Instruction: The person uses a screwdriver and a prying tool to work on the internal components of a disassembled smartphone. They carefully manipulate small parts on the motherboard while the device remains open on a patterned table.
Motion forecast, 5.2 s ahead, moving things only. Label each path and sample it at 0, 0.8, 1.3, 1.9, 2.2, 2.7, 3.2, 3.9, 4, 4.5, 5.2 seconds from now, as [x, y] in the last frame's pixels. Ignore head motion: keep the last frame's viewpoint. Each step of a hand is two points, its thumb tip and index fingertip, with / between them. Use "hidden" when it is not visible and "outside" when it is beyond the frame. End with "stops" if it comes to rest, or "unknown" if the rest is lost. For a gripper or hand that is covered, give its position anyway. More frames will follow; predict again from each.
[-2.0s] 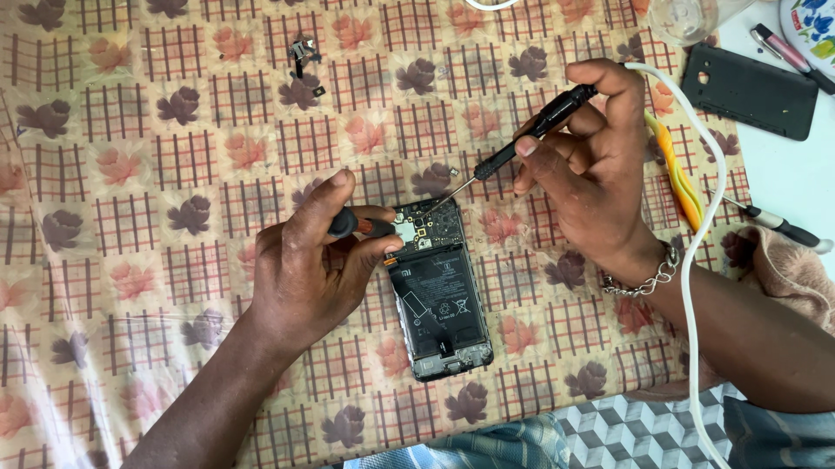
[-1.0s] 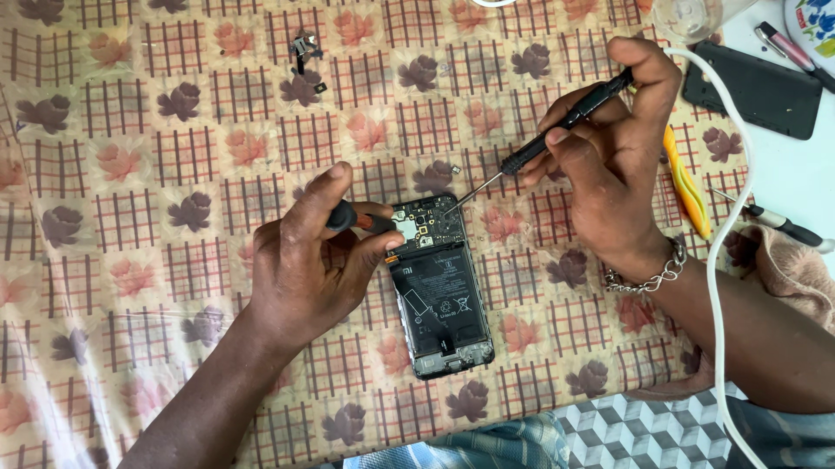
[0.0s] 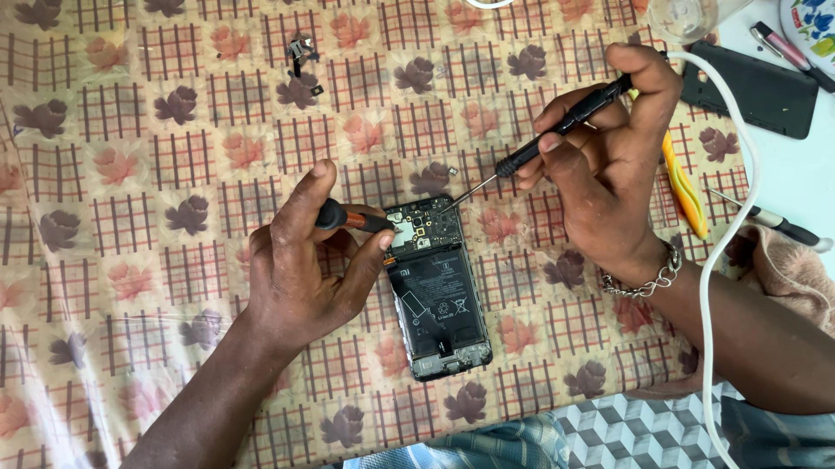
black corded soldering iron: [544, 138] [544, 141] [542, 138] [541, 135] [546, 133] [542, 135] [540, 137] [544, 136] [544, 136] [545, 137] [564, 120]
right hand: [553, 139]/[618, 56] [547, 139]/[613, 61] [548, 138]/[604, 63] [549, 131]/[604, 56] [554, 131]/[613, 58] [547, 131]/[607, 61] [545, 136]/[602, 64] [550, 133]/[609, 57] [549, 132]/[607, 57] [550, 132]/[610, 56] [587, 106]/[632, 45]

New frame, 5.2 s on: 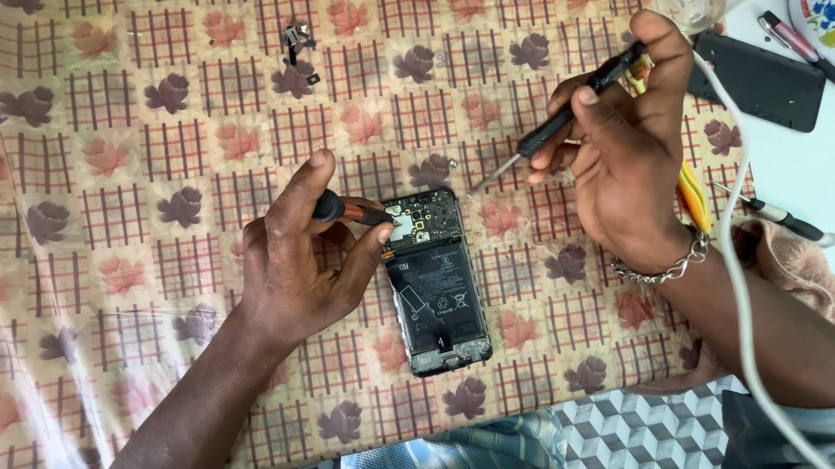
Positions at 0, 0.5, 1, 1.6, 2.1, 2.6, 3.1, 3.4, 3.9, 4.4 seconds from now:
orange and black screwdriver: [357, 214] [356, 215] [354, 216] [354, 218] [462, 452] hidden hidden hidden [305, 180] [329, 191]
left hand: [380, 220]/[318, 155] [378, 222]/[314, 156] [376, 222]/[311, 160] [371, 225]/[311, 169] [387, 307]/[369, 253] [383, 271]/[359, 221] [374, 267]/[340, 220] [375, 257]/[334, 207] [341, 193]/[236, 127] [354, 203]/[262, 131]
right hand: [589, 99]/[635, 36] [608, 90]/[661, 4] [592, 90]/[633, 44] [592, 94]/[655, 40] [593, 101]/[646, 48] [596, 105]/[648, 49] [595, 103]/[647, 48] [600, 108]/[652, 44] [596, 97]/[644, 40] [601, 104]/[646, 52]

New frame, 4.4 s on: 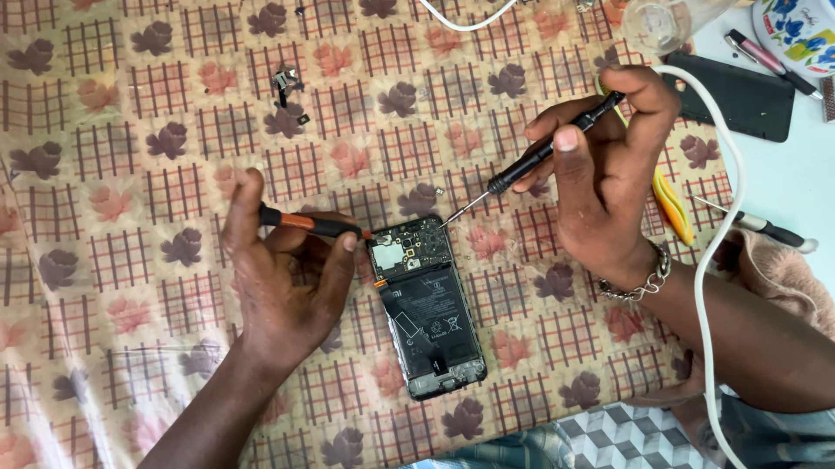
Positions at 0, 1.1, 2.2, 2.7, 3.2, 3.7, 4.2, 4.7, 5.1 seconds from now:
orange and black screwdriver: [317, 225] [327, 239] [323, 244] [323, 245] [322, 243] [269, 218] [320, 230] [329, 235] [332, 235]
left hand: [343, 234]/[250, 176] [349, 251]/[258, 196] [348, 255]/[263, 198] [346, 254]/[263, 202] [348, 242]/[264, 188] [292, 227]/[167, 152] [346, 241]/[242, 183] [351, 244]/[277, 199] [349, 244]/[284, 209]
right hand: [566, 131]/[603, 82] [536, 151]/[594, 85] [536, 149]/[597, 93] [536, 150]/[596, 92] [529, 159]/[591, 96] [528, 166]/[595, 105] stops

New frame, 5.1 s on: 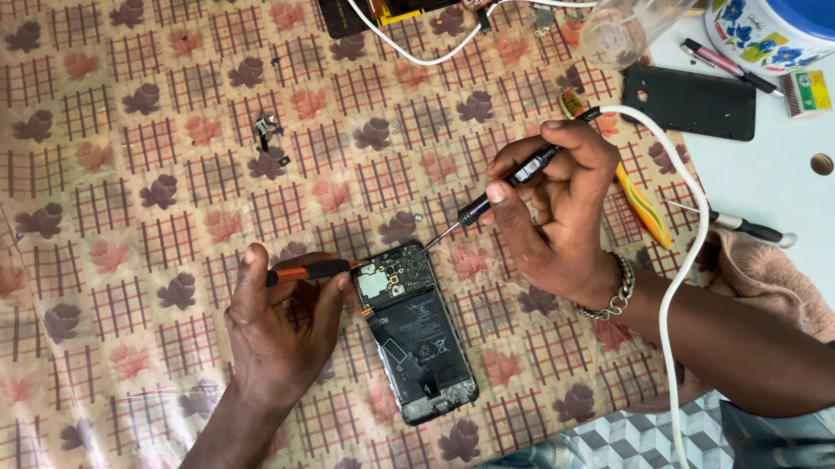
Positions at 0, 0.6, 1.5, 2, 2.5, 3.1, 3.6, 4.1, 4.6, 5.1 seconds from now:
orange and black screwdriver: [313, 271] [327, 275] [305, 276] [255, 260] [291, 258] [301, 259] [304, 262] stops
left hand: [333, 276]/[261, 252] [352, 275]/[278, 261] [336, 278]/[245, 266] [282, 267]/[138, 225] [325, 272]/[218, 212] [331, 276]/[238, 214] [335, 279]/[241, 216] stops
right hand: [494, 186]/[547, 134] [494, 188]/[546, 134] [498, 183]/[551, 128] [500, 180]/[552, 125] [502, 177]/[553, 121] [504, 177]/[553, 121] [500, 180]/[548, 126] [501, 180]/[544, 128] [504, 175]/[544, 114] [504, 174]/[542, 112]

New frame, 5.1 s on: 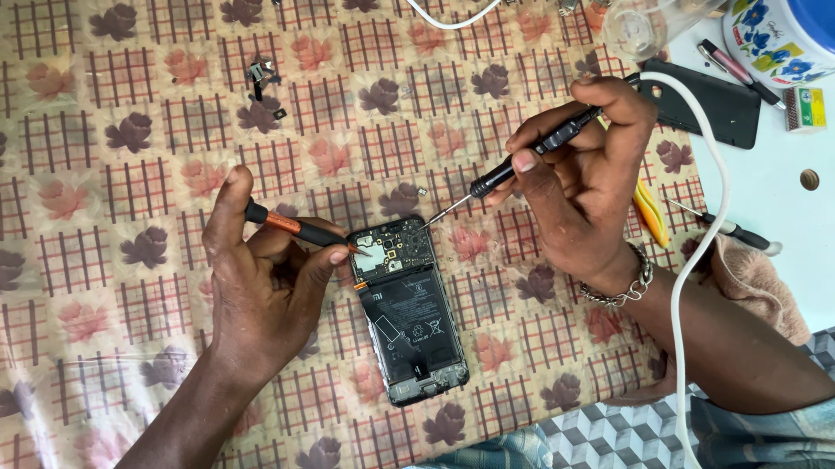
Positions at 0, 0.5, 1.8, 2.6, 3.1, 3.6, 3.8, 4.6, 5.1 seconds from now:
right hand: [528, 154]/[582, 90] [517, 159]/[572, 96] [522, 159]/[577, 91] [523, 170]/[569, 102] [523, 166]/[576, 95] stops

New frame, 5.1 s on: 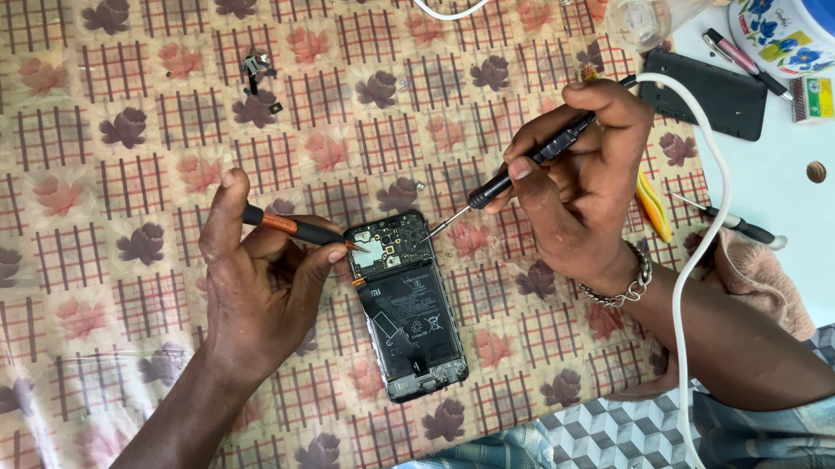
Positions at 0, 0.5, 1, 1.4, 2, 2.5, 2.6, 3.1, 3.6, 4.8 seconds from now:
black corded soldering iron: [528, 160] [529, 159] [528, 160] [528, 162] [530, 160] [533, 161] [535, 159] [535, 158] [535, 159] [538, 175]
right hand: [523, 161]/[577, 93] [526, 160]/[577, 93] [522, 159]/[576, 90] [522, 159]/[574, 91] [524, 161]/[575, 94] [527, 159]/[583, 98] [529, 157]/[583, 98] [534, 155]/[582, 98] [532, 157]/[581, 101] [525, 177]/[579, 129]

